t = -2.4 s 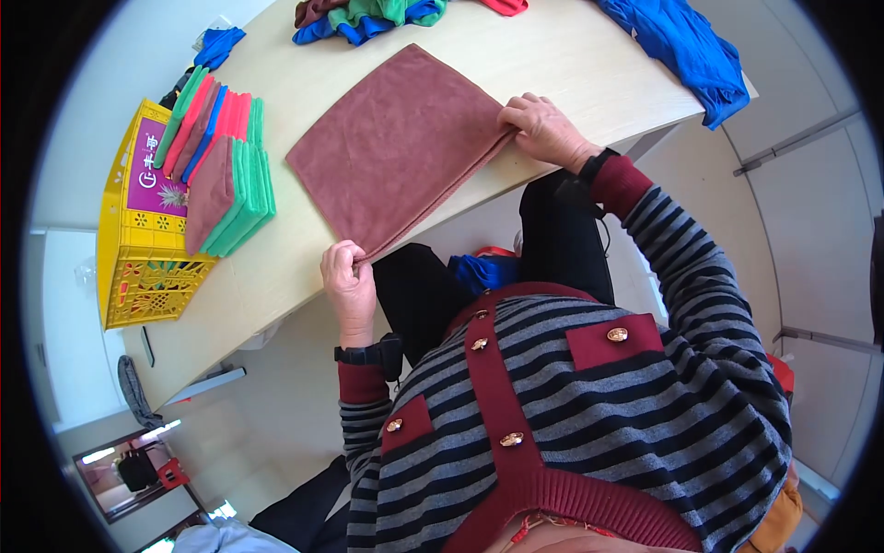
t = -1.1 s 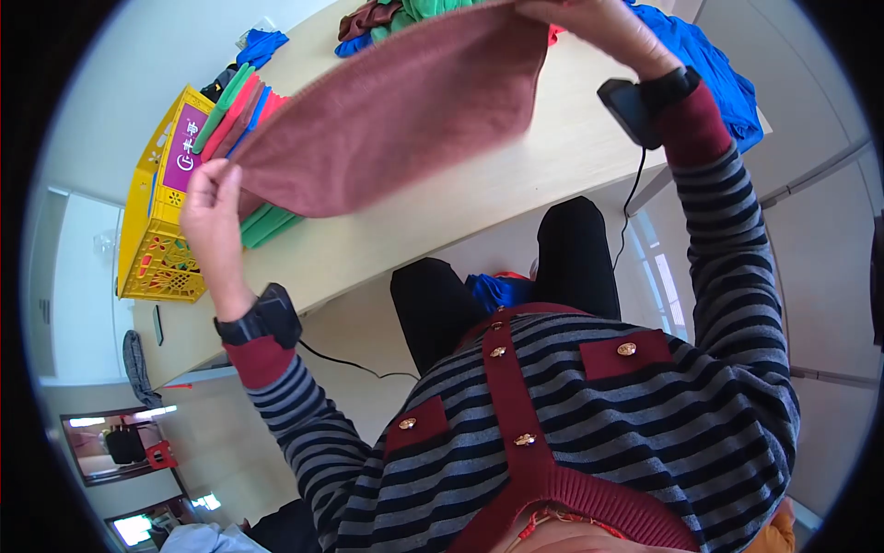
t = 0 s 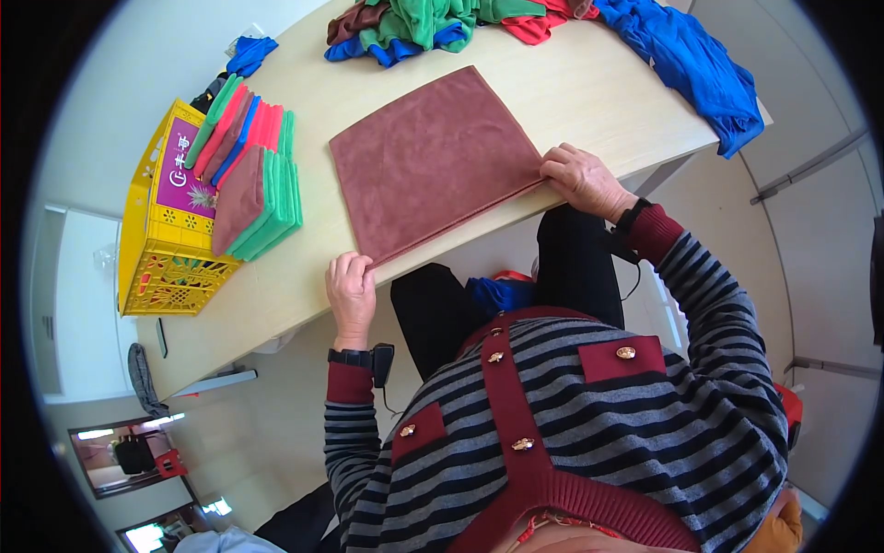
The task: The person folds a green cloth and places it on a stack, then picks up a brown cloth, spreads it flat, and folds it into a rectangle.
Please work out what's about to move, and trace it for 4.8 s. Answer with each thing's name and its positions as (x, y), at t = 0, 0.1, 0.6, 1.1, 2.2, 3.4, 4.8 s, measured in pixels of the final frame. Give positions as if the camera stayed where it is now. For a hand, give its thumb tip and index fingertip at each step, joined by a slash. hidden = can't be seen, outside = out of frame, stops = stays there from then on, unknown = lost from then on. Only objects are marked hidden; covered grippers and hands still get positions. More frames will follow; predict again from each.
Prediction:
brown cloth: (432, 162) (432, 164) (432, 180) stops
left hand: (370, 270)/(369, 264) (370, 275)/(369, 268) (370, 258)/(367, 252) (396, 220)/(378, 193) (370, 165)/(351, 148) (366, 231)/(345, 205) (343, 195)/(338, 197)
right hand: (552, 181)/(548, 176) (553, 185)/(548, 180) (515, 185)/(514, 174) (487, 175)/(488, 139) (459, 107)/(460, 84) (509, 148)/(502, 110) (473, 113)/(477, 106)

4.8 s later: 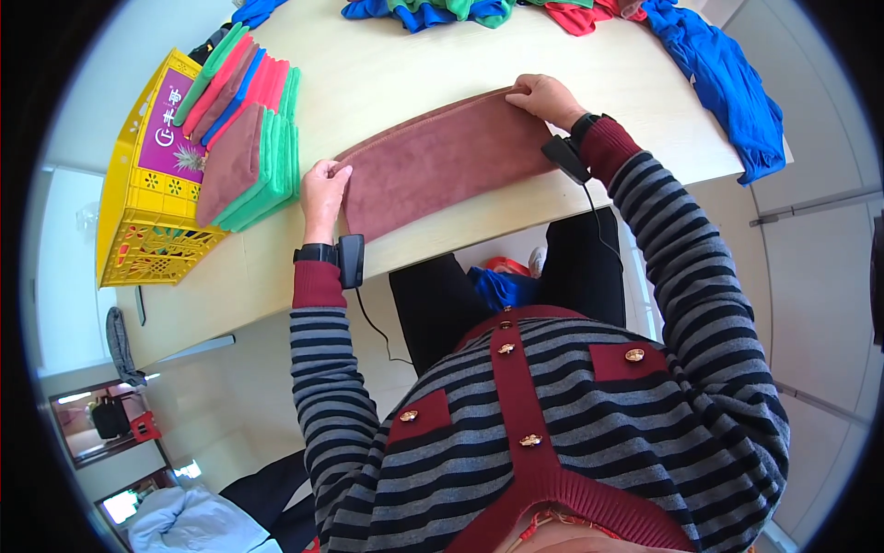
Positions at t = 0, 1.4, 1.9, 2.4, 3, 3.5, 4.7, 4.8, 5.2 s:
brown cloth: (445, 160) (458, 170) (458, 170) (458, 170) (446, 177) (431, 174) (455, 164) stops
left hand: (349, 166)/(342, 167) (389, 193)/(374, 168) (402, 197)/(379, 166) (368, 198)/(342, 195) (342, 197)/(348, 192) (378, 134)/(381, 133) (441, 180)/(425, 150) (443, 182)/(423, 149) unknown
right hand: (507, 96)/(510, 89) (480, 163)/(477, 129) (469, 163)/(476, 125) (534, 136)/(546, 103) (429, 247)/(440, 176) (411, 262)/(412, 197) (457, 278)/(443, 232) (449, 274)/(438, 236) (438, 162)/(440, 129)

